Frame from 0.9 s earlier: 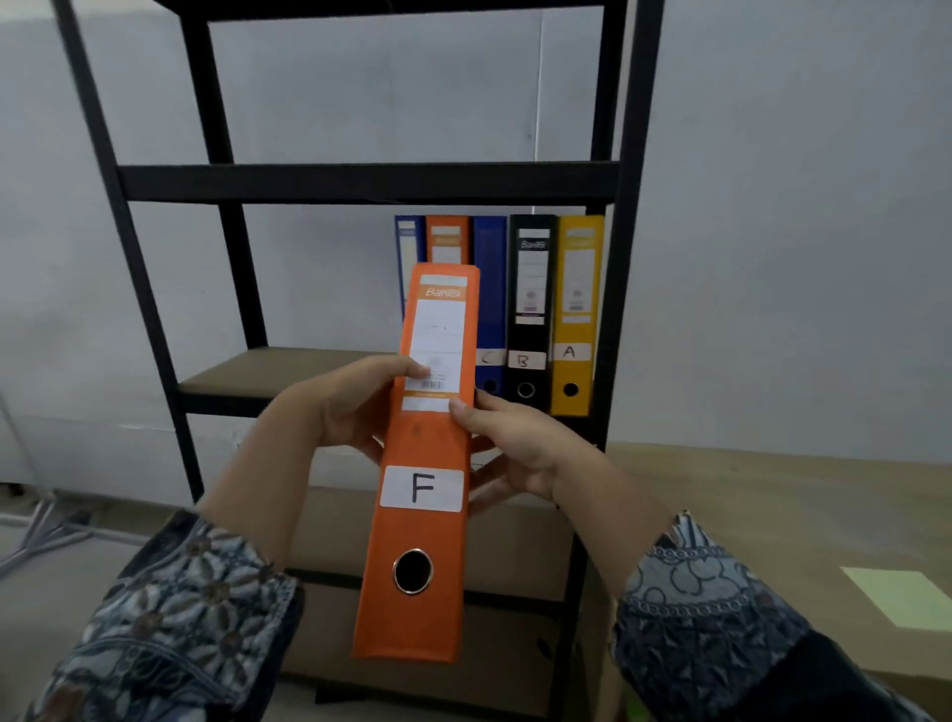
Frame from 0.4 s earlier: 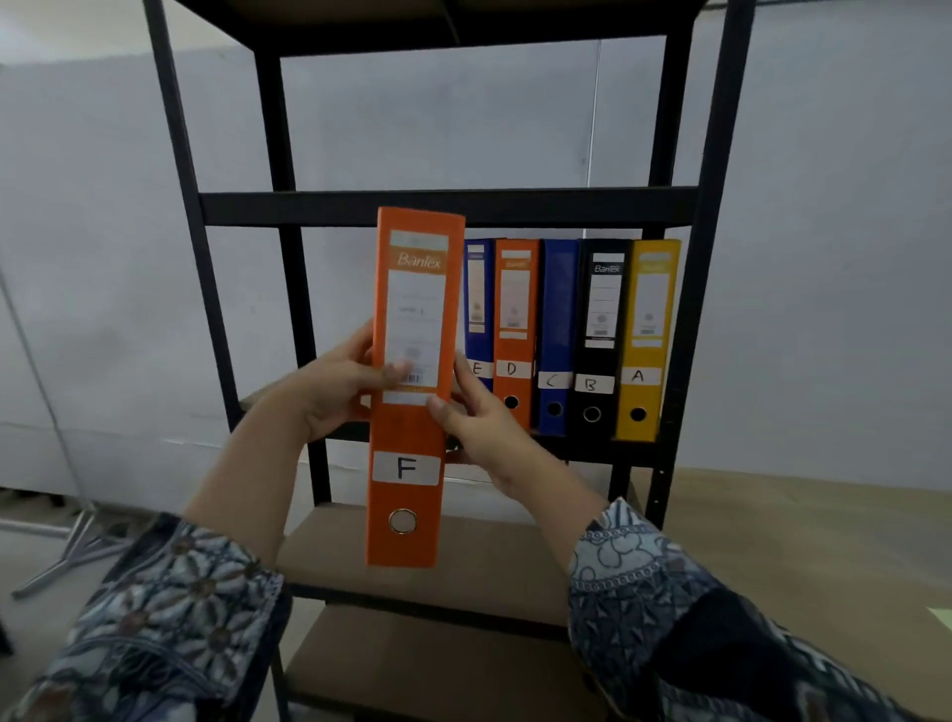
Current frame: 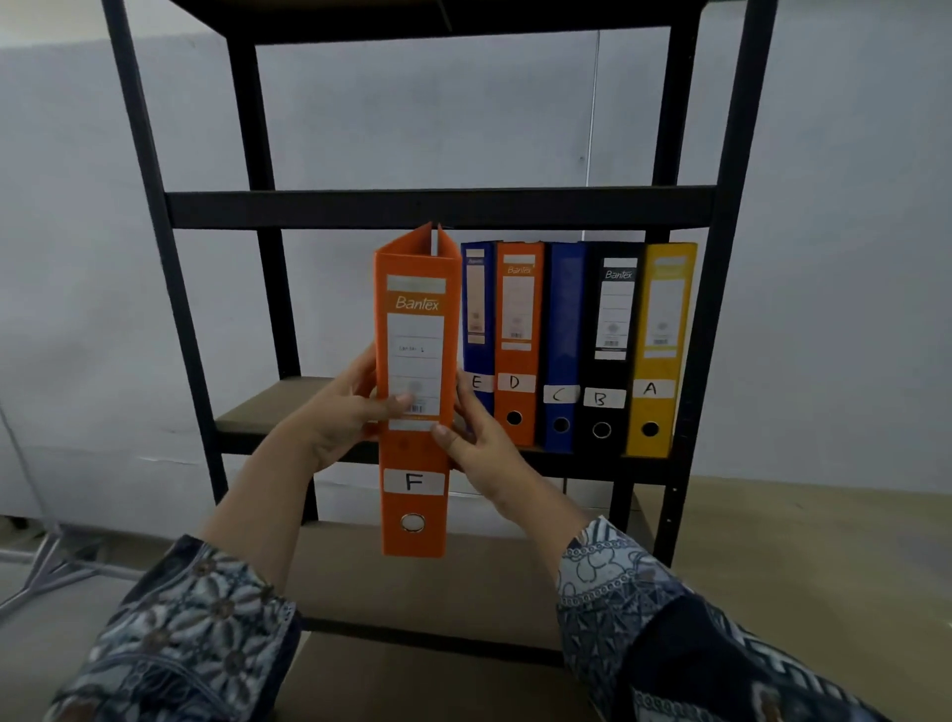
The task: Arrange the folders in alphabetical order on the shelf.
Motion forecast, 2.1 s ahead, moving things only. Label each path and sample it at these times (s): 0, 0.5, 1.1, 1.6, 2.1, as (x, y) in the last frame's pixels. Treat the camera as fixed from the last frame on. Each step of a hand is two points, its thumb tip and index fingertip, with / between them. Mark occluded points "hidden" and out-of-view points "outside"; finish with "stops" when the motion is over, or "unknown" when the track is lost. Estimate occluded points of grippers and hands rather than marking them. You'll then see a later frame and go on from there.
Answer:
orange binder labeled F: (416, 414) (428, 380) (434, 356) (437, 345) (438, 342)
left hand: (427, 406)/(415, 340) (430, 362)/(424, 318) (436, 333)/(421, 306) (435, 326)/(419, 302) (435, 324)/(417, 303)
right hand: (433, 422)/(457, 361) (442, 378)/(462, 333) (455, 378)/(457, 352) (454, 417)/(449, 390) (451, 424)/(449, 383)

